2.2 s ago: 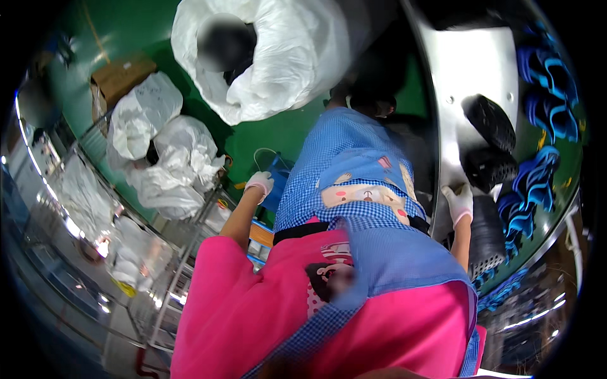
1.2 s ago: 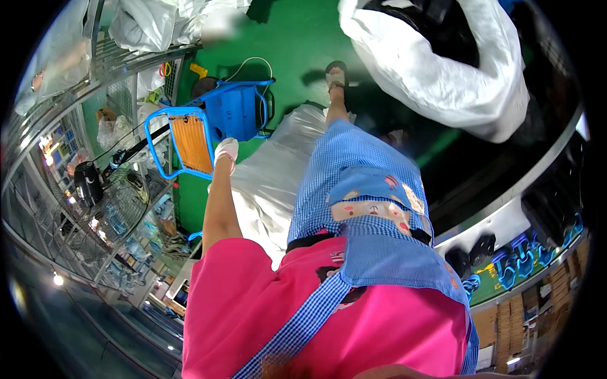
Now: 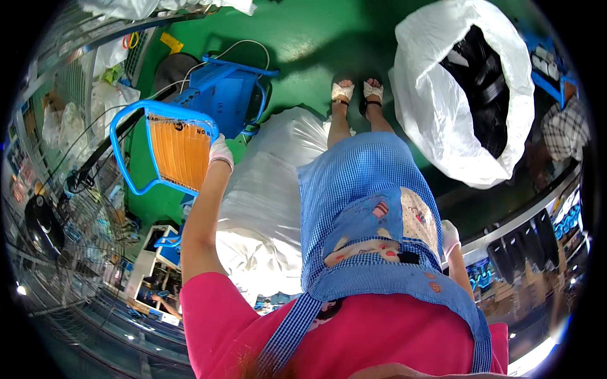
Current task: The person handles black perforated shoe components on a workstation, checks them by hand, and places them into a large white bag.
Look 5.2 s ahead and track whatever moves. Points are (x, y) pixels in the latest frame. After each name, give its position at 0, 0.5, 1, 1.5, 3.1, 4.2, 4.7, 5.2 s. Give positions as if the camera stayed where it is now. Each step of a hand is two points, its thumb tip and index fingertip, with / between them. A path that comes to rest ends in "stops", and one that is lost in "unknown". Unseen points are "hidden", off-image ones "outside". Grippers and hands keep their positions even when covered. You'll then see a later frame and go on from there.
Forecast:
blue chair with wooden backrest: (193, 128) (197, 133) (188, 138) (192, 121) (271, 48) (396, 124) (415, 137) (440, 150)
left hand: (229, 135)/(230, 137) (191, 181)/(200, 179) (185, 180)/(199, 174) (174, 162)/(183, 154) (268, 77)/(264, 73) (372, 123)/(364, 115) (369, 130)/(364, 120) (399, 130)/(397, 118)
right hand: (436, 225)/(435, 225) (288, 100)/(297, 101) (202, 111)/(213, 102) (209, 54)/(215, 54) (395, 260)/(392, 258) (352, 254)/(347, 251) (342, 269)/(333, 263) (351, 259)/(342, 253)

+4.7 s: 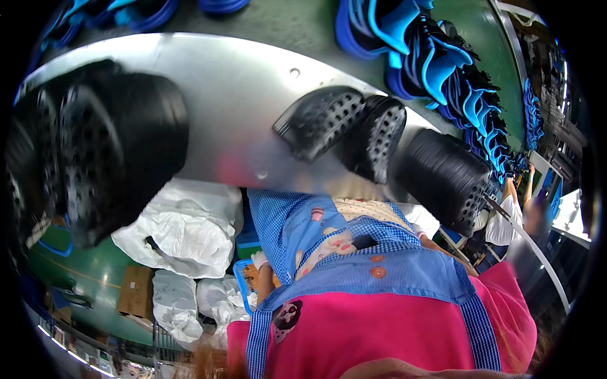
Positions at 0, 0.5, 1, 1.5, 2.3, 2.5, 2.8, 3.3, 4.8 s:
blue chair with wooden backrest: (252, 273) (241, 259) (255, 274) stops
large white woven bag: (180, 227) (180, 227) (175, 228) (166, 223) (198, 212) (190, 218) (186, 220) (168, 226) (168, 226)
stack of black perforated shoe inserts: hidden hidden hidden hidden (165, 244) (165, 236) (163, 241) (216, 292) (402, 153)
left hand: (271, 258)/(268, 260) (256, 255)/(252, 257) (204, 232)/(189, 237) (194, 215)/(194, 218) (165, 232)/(169, 250) (165, 223)/(168, 243) (165, 238)/(168, 250) (219, 308)/(201, 270) (422, 177)/(398, 123)
right hand: (399, 227)/(398, 224) (382, 228)/(381, 226) (375, 214)/(374, 212) (311, 206)/(306, 192) (180, 159)/(180, 142) (185, 157)/(186, 142) (184, 173)/(181, 156) (207, 287)/(184, 257) (407, 181)/(398, 161)

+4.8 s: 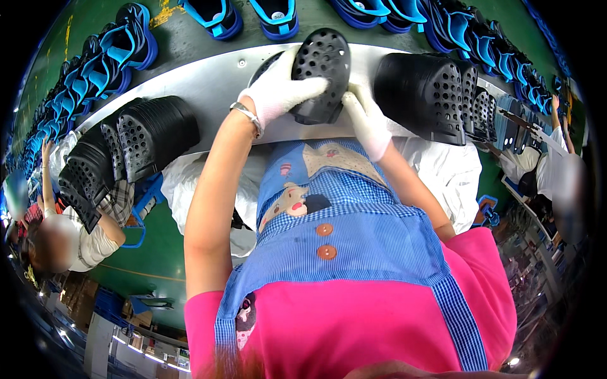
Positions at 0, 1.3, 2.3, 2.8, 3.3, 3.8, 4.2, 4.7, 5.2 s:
large white woven bag: (213, 199) (213, 199) (235, 202) (245, 196) (234, 214) (234, 214) (234, 214) (253, 191) (254, 195)
stack of black perforated shoe inserts: (320, 76) (332, 59) hidden hidden hidden hidden hidden hidden hidden
bundle of black perforated shoe inserts: hidden hidden hidden (256, 198) (244, 207) (233, 214) (245, 205) (232, 210) (234, 211)
left hand: (327, 84)/(312, 57) (341, 76)/(306, 54) (269, 215)/(275, 214) (254, 212)/(257, 219) (245, 217)/(239, 221) (245, 217)/(233, 220) (247, 216)/(244, 214) (261, 225)/(263, 227) (240, 210)/(241, 210)
right hand: (346, 98)/(342, 87) (352, 86)/(351, 78) (251, 204)/(243, 205) (275, 191)/(272, 185) (245, 211)/(246, 206) (230, 218)/(235, 215) (243, 205)/(249, 199) (230, 209)/(222, 200) (227, 209)/(224, 202)

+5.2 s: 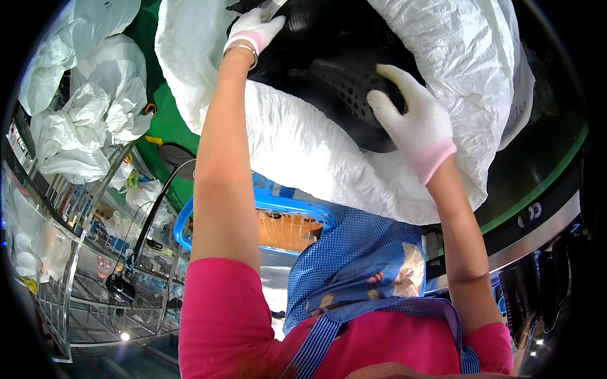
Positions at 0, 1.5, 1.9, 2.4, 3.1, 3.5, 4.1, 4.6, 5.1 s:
thick stack of black perforated shoe inserts: hidden (244, 89) (249, 98) (239, 95) (406, 240) (446, 335) (529, 286) stops
short stack of black perforated shoe inserts: (466, 287) (466, 287) (466, 287) (466, 287) (466, 287) (466, 287) (468, 299) (470, 299) (465, 314)
bundle of black perforated shoe inserts: (353, 90) (334, 103) hidden hidden hidden hidden hidden hidden hidden
left hand: (282, 24)/(270, 15) (231, 83)/(224, 73) (242, 91)/(235, 77) (226, 122)/(214, 93) (334, 257)/(361, 268) (438, 353)/(464, 321) (463, 306)/(482, 294) (464, 299)/(491, 276) unknown
right hand: (376, 91)/(383, 69) (363, 118)/(360, 107) (284, 123)/(276, 104) (291, 124)/(289, 102) (413, 249)/(396, 191) (442, 360)/(460, 332) (455, 292)/(459, 275) (433, 340)/(438, 331) (448, 334)/(452, 328)

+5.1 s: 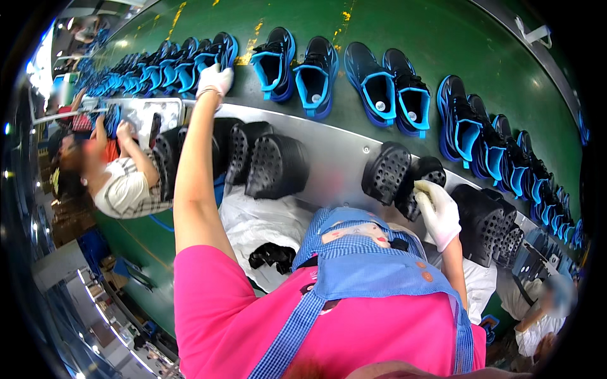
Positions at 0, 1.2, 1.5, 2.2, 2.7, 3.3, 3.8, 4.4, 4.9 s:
black and blue sneaker: (273, 64) (288, 59) (391, 77) (379, 86) (379, 86) (379, 86) (378, 87) (374, 87) (365, 82)
black and blue sneaker: (316, 76) (326, 84) (425, 110) (410, 98) stops
black and blue sneaker: (370, 83) (415, 87) (443, 86) (436, 89) stops
black and blue sneaker: (408, 92) (450, 105) (465, 111) (462, 115) stops
single black perforated shoe insert: hidden hidden hidden (394, 168) (376, 165) (385, 130) (393, 104) hidden hidden
left hand: (233, 67)/(220, 63) (312, 83)/(302, 69) (420, 113)/(402, 98) (370, 170)/(365, 167) (346, 142)/(387, 146) (383, 128)/(387, 123) (388, 136)/(387, 116) (393, 129)/(390, 126) (384, 121)/(375, 113)
right hand: (421, 196)/(421, 186) (426, 128)/(431, 124) (458, 126)/(464, 119) (388, 208)/(403, 190) (397, 211)/(401, 176) (387, 161)/(396, 147) (402, 117)/(413, 117) (375, 99)/(380, 101) (405, 119)/(406, 113)

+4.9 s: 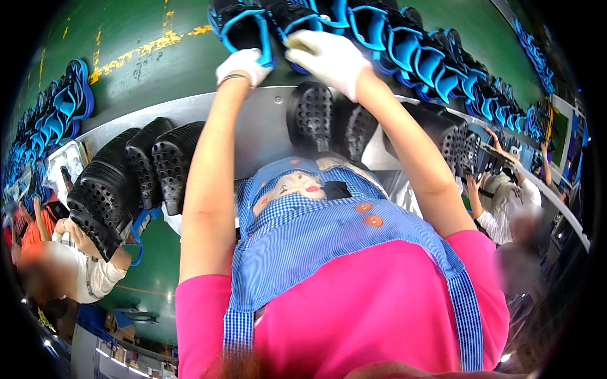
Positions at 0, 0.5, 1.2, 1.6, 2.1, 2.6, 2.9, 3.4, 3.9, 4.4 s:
black and blue sneaker: (241, 28) (217, 40) stops
black and blue sneaker: (294, 24) (294, 24) (294, 24) (294, 24) (272, 20) (269, 21) (267, 17) (226, 38) (230, 50) (230, 50)
single black perforated shoe insert: hidden (360, 120) (329, 117) (314, 71) (293, 38) hidden hidden hidden hidden hidden
single black perforated shoe insert: hidden hidden hidden hidden hidden hidden hidden hidden (316, 114) (309, 129)
left hand: (274, 62)/(262, 57) (288, 107)/(281, 91) (329, 120)/(345, 107) (312, 79)/(317, 76) (313, 69)/(299, 58) (310, 69)/(304, 65) (305, 71)/(298, 69) (247, 69)/(234, 59) (281, 116)/(275, 107) (294, 105)/(316, 104)
right hand: (294, 55)/(295, 46) (349, 161)/(357, 137) (352, 160)/(357, 127) (336, 101)/(351, 98) (291, 47)/(309, 44) (272, 39)/(280, 40) (278, 43)/(281, 38) (337, 91)/(336, 84) (324, 149)/(331, 122) (333, 168)/(339, 134)

